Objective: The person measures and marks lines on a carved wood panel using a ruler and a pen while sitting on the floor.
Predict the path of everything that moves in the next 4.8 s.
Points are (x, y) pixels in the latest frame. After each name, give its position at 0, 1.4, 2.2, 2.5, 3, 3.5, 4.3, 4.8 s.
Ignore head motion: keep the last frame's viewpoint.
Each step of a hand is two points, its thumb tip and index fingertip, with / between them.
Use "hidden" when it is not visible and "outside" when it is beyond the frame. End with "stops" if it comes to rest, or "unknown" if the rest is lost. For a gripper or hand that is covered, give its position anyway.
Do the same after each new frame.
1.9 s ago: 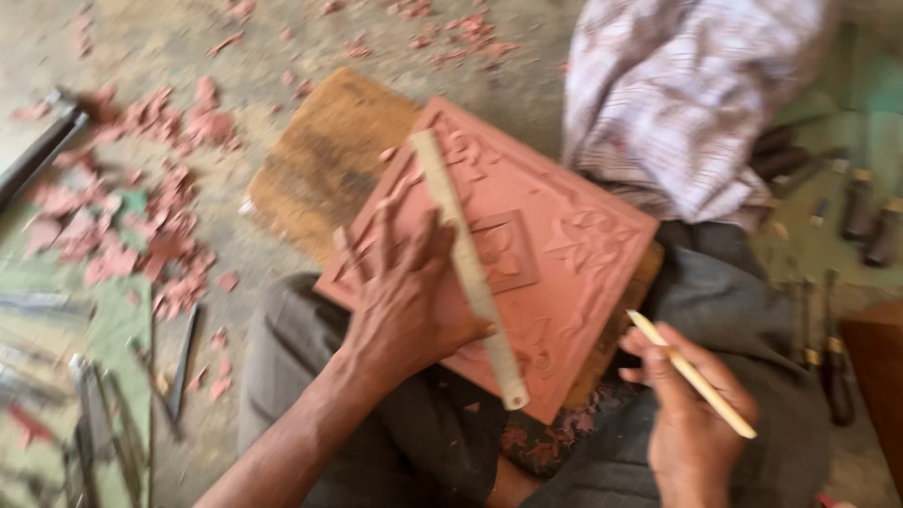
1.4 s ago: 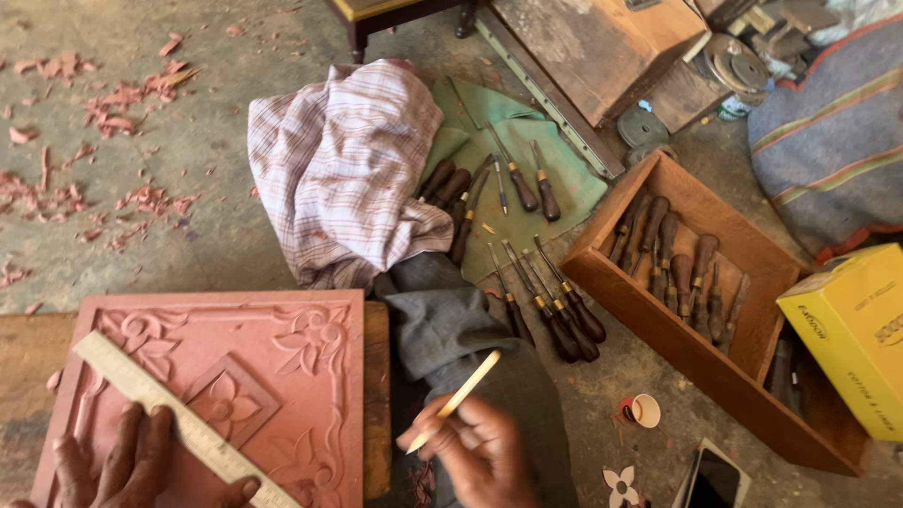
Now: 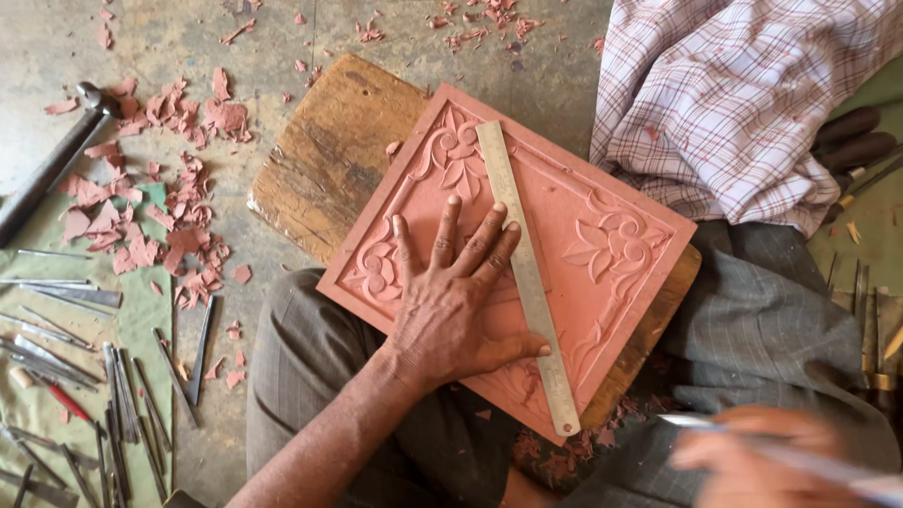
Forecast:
blue ballpoint pen: (783, 454) (589, 440) (597, 438) (619, 446) (617, 449) (614, 450) (618, 450) (630, 434)
right hand: (576, 413)/(577, 401) (544, 391)/(575, 384) (548, 399)/(575, 387) (560, 406)/(592, 394) (558, 411)/(590, 404) (556, 411)/(592, 403) (554, 418)/(588, 400) (578, 422)/(599, 393)

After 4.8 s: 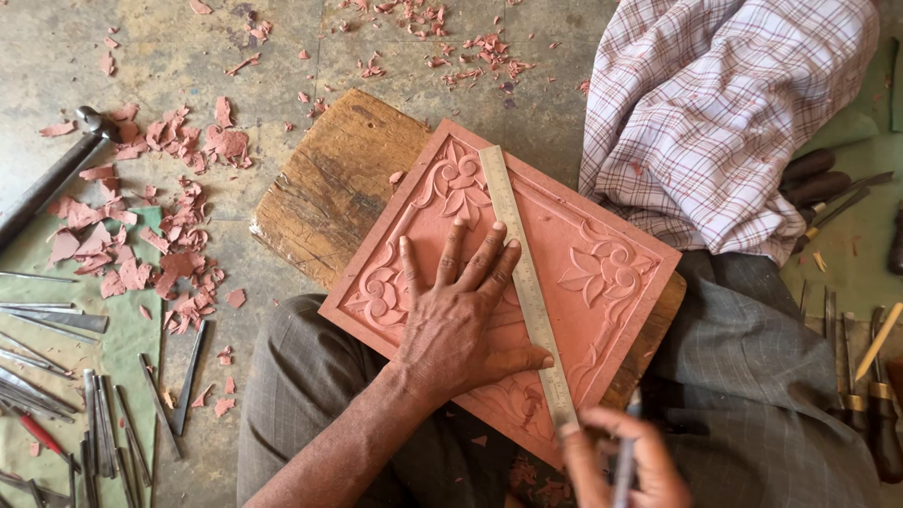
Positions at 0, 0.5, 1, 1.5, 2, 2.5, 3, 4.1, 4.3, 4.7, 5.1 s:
steel ruler: (529, 291) (529, 298) (529, 296) (529, 297) (528, 292) (524, 291) (526, 291) (524, 298) (521, 295) (467, 312) (444, 327)
blue ballpoint pen: (626, 454) (599, 261) (587, 262) (591, 275) (606, 309) (603, 313) (582, 286) (776, 356) (700, 391) (684, 423) (624, 434)
left hand: (552, 372)/(510, 246) (546, 374)/(506, 246) (550, 373)/(510, 246) (550, 373)/(512, 246) (547, 372)/(509, 245) (545, 371)/(507, 242) (546, 371)/(507, 244) (540, 371)/(502, 245) (540, 379)/(499, 250) (481, 390)/(446, 265) (463, 446)/(434, 294)
right hand: (575, 445)/(594, 415) (562, 250)/(555, 241) (556, 252)/(554, 240) (558, 259)/(557, 252) (572, 289)/(564, 286) (564, 291)/(560, 285) (552, 268)/(550, 261) (719, 317)/(700, 309) (647, 369)/(647, 351) (633, 395)/(632, 380) (598, 416)/(582, 404)

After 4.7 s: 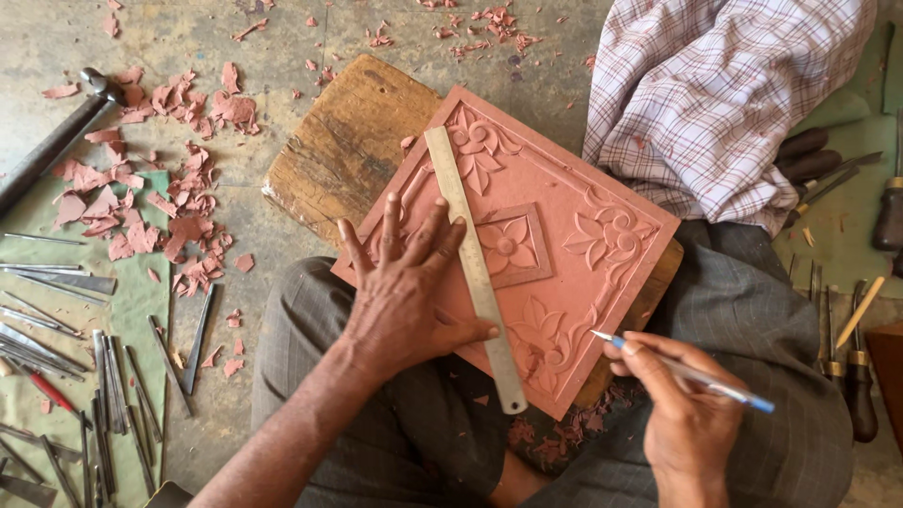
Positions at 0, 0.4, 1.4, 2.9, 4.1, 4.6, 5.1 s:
steel ruler: (476, 270) (459, 276) (418, 252) (540, 235) (532, 222) (534, 223) (537, 229)
blue ballpoint pen: (683, 371) (628, 379) (402, 496) (596, 367) (595, 360) (597, 360) (602, 355)
left hand: (489, 343)/(456, 223) (482, 381)/(448, 246) (306, 329)/(450, 293) (552, 331)/(529, 193) (555, 311)/(520, 182) stops
right hand: (635, 347)/(635, 334) (603, 364)/(588, 353) (348, 463)/(346, 449) (554, 337)/(573, 343) (554, 336)/(573, 337) (557, 333)/(576, 335) (554, 332)/(580, 328)

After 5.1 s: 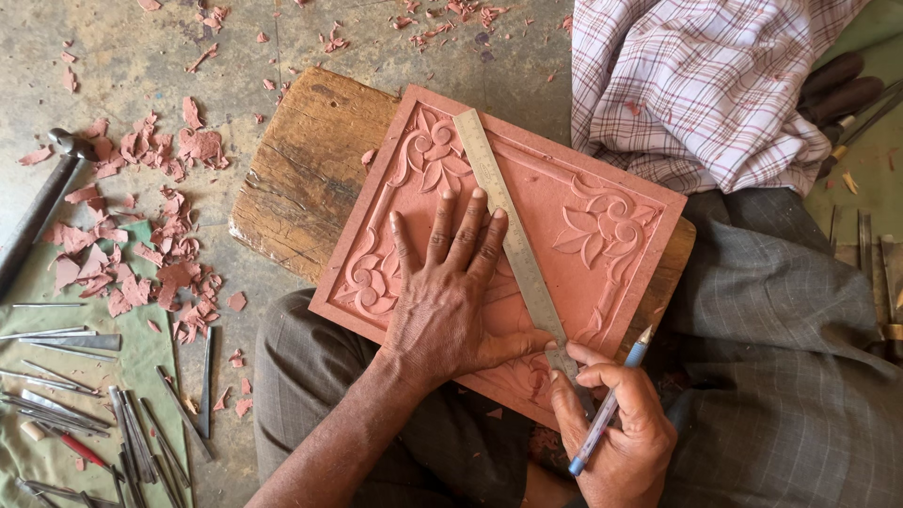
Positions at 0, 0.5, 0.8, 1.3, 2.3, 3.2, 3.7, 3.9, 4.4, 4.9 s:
steel ruler: (522, 258) (523, 260) (522, 261) (520, 260) (517, 252) (513, 241) (506, 253) (519, 284) (509, 274) (513, 236)
blue ballpoint pen: (611, 401) (611, 391) (611, 393) (611, 378) (607, 366) (628, 446) (638, 454) (633, 460) (620, 426) (596, 409)
left hand: (552, 353)/(494, 215) (553, 354)/(495, 213) (552, 355)/(494, 213) (552, 356)/(493, 214) (550, 355)/(492, 213) (546, 332)/(509, 220) (546, 381)/(501, 238) (566, 413)/(513, 270) (522, 332)/(468, 178) (511, 264)/(460, 115)
right hand: (554, 376)/(582, 371) (548, 379)/(589, 368) (546, 379)/(589, 367) (545, 371)/(592, 366) (546, 367)/(590, 351) (552, 418)/(610, 438) (554, 422)/(616, 441) (560, 424)/(613, 448) (572, 387)/(602, 413) (550, 383)/(579, 405)

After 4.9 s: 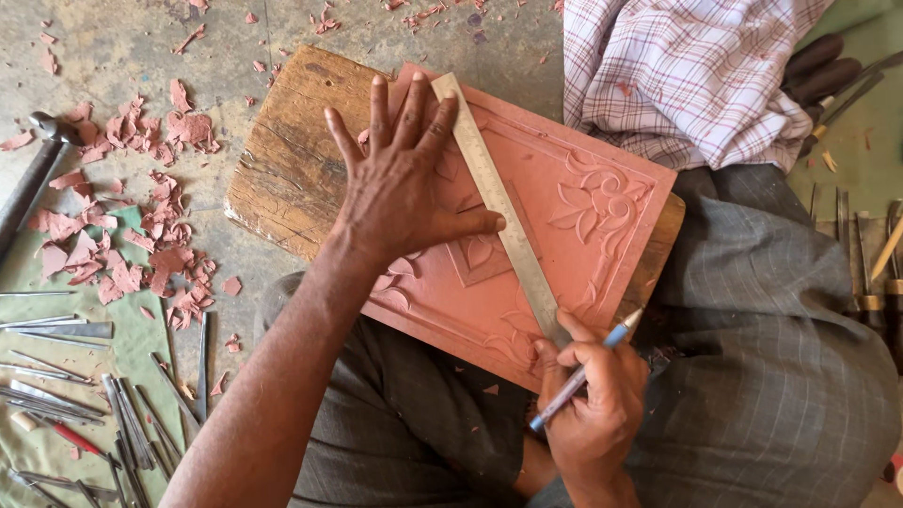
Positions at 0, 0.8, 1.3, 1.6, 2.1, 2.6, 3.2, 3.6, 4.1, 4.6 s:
blue ballpoint pen: (586, 370) (594, 369) (589, 371) (588, 370) (588, 365) (585, 372) (579, 372) (580, 374) (580, 377) (644, 336)
left hand: (501, 238)/(447, 95) (531, 288)/(473, 151) (531, 296)/(476, 150) (531, 294)/(476, 149) (529, 292)/(476, 145) (530, 293)/(477, 150) (526, 292)/(475, 144) (529, 298)/(477, 150) stops
right hand: (542, 348)/(570, 366) (543, 330)/(577, 350) (545, 337)/(571, 356) (542, 333)/(569, 354) (541, 331)/(570, 352) (536, 337)/(564, 358) (538, 339)/(565, 363) (538, 337)/(565, 361) (539, 340)/(564, 362) (615, 298)/(596, 267)

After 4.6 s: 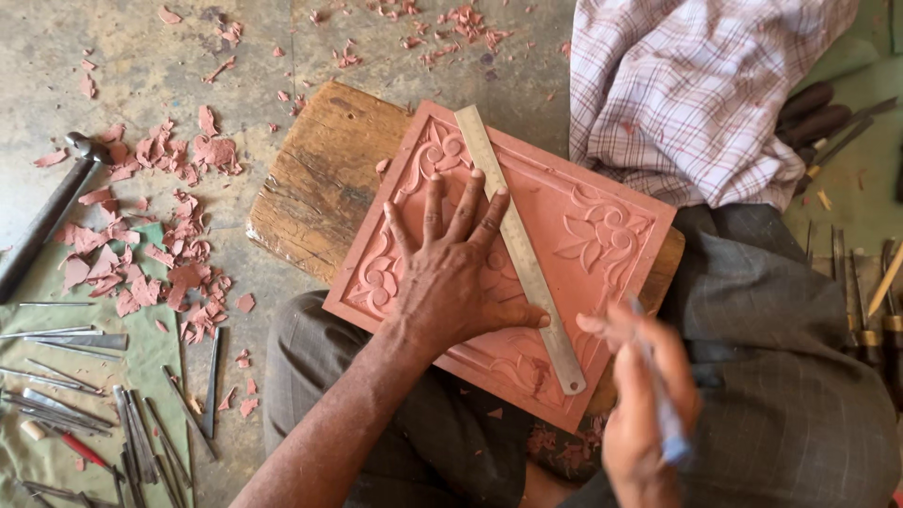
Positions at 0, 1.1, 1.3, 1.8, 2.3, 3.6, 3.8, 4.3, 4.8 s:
steel ruler: (519, 250) (518, 253) (519, 252) (518, 252) (517, 251) (446, 274) stops
blue ballpoint pen: (656, 381) (590, 233) (594, 246) (599, 256) (606, 286) (513, 424) (517, 431) (525, 427) (527, 425)
left hand: (545, 334)/(499, 192) (545, 336)/(500, 194) (547, 335)/(500, 193) (546, 336)/(499, 194) (544, 336)/(497, 193) (478, 383)/(450, 245) (481, 373)/(437, 238) stops
right hand: (628, 343)/(610, 310) (558, 222)/(547, 216) (557, 231)/(548, 229) (560, 240)/(553, 236) (572, 266)/(560, 264) (473, 411)/(484, 391) (477, 414)/(489, 398) (483, 407)/(498, 395) (483, 408)/(498, 398)

